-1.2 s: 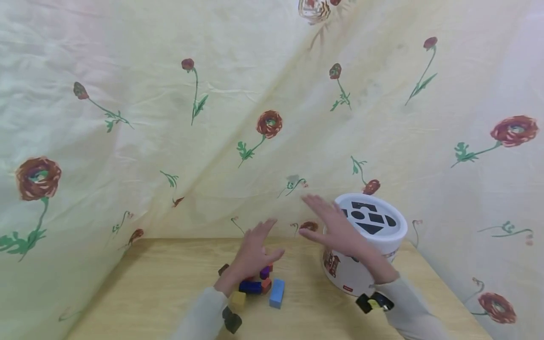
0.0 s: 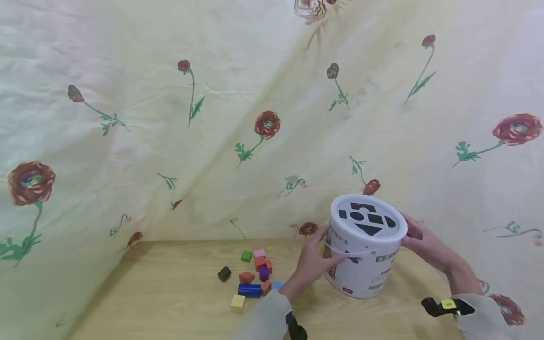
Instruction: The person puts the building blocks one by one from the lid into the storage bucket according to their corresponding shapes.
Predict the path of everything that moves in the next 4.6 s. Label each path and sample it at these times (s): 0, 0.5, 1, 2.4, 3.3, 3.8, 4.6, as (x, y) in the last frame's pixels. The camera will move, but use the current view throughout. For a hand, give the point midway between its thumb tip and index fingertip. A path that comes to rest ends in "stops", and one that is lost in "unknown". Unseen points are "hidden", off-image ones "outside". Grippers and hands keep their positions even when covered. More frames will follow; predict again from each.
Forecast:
white shape-sorter bucket: (364, 246) (343, 244) (324, 244) (316, 243) stops
left hand: (347, 236) (327, 233) (306, 232) (295, 239) (278, 277) (276, 286) (274, 289)
right hand: (402, 224) (382, 224) (361, 224) (353, 219) stops

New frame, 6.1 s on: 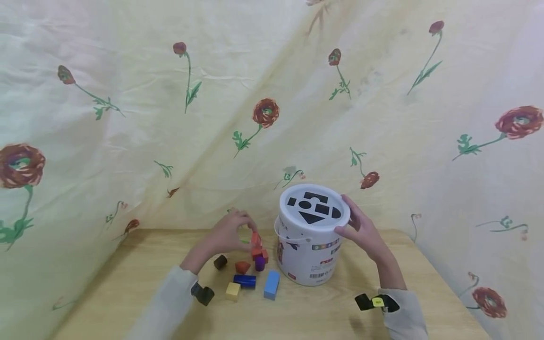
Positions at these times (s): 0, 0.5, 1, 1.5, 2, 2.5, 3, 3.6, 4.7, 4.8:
small orange-red block: (256, 240) (252, 223) (270, 204) (288, 194) (290, 195) (291, 198) hidden hidden hidden hidden
left hand: (263, 241) (261, 224) (278, 206) (296, 195) (301, 195) (301, 198) (300, 196) (288, 198) (269, 254) (270, 256)

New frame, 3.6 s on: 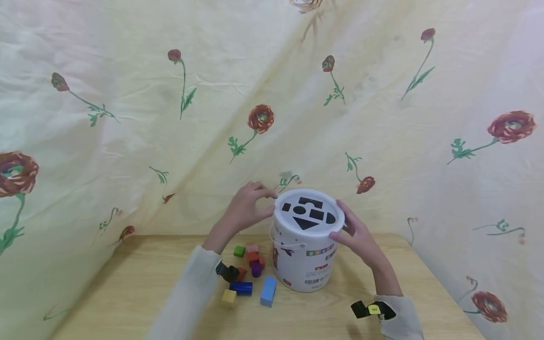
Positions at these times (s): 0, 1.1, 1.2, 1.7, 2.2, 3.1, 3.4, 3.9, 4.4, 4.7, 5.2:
short purple cylinder block: (256, 270) (256, 270) (256, 270) (256, 269) (255, 269) (255, 269) (254, 268) (254, 259) (255, 248) (254, 238) (256, 222)
left hand: (283, 203) (265, 259) (266, 261) (266, 267) (266, 268) (265, 269) (265, 268) (264, 260) (263, 248) (263, 239) (263, 222)

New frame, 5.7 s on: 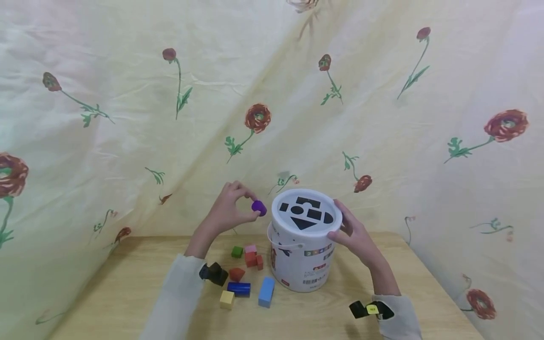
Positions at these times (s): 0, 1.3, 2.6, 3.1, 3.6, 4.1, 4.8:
short purple cylinder block: (259, 208) (290, 202) (295, 206) hidden hidden hidden hidden
left hand: (267, 208) (300, 202) (305, 205) (303, 204) (287, 201) (268, 213) (259, 238)

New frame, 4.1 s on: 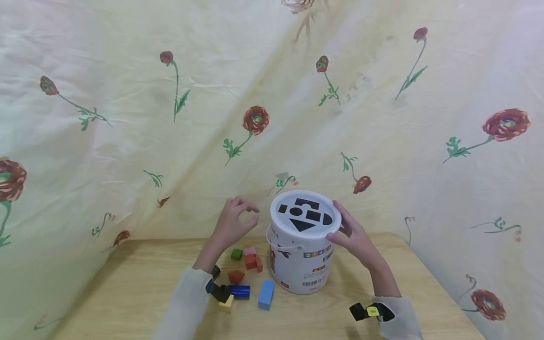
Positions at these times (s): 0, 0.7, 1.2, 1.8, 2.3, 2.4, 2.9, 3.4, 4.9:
dark blue cylinder block: (239, 292) (239, 292) (239, 292) (239, 292) (239, 292) (239, 292) (241, 290) (242, 290) (245, 273)
left hand: (267, 215) (258, 241) (254, 254) (248, 268) (252, 286) (253, 287) (253, 291) (254, 293) (256, 271)

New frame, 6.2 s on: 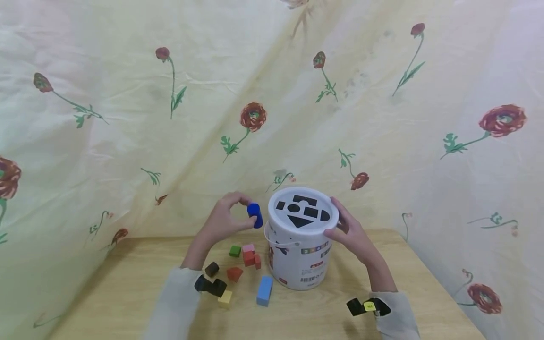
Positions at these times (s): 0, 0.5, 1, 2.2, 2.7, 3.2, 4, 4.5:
dark blue cylinder block: (255, 215) (264, 201) (279, 197) (292, 200) (292, 201) hidden hidden hidden
left hand: (264, 213) (273, 199) (287, 194) (300, 196) (301, 199) (297, 199) (270, 207) (264, 229)

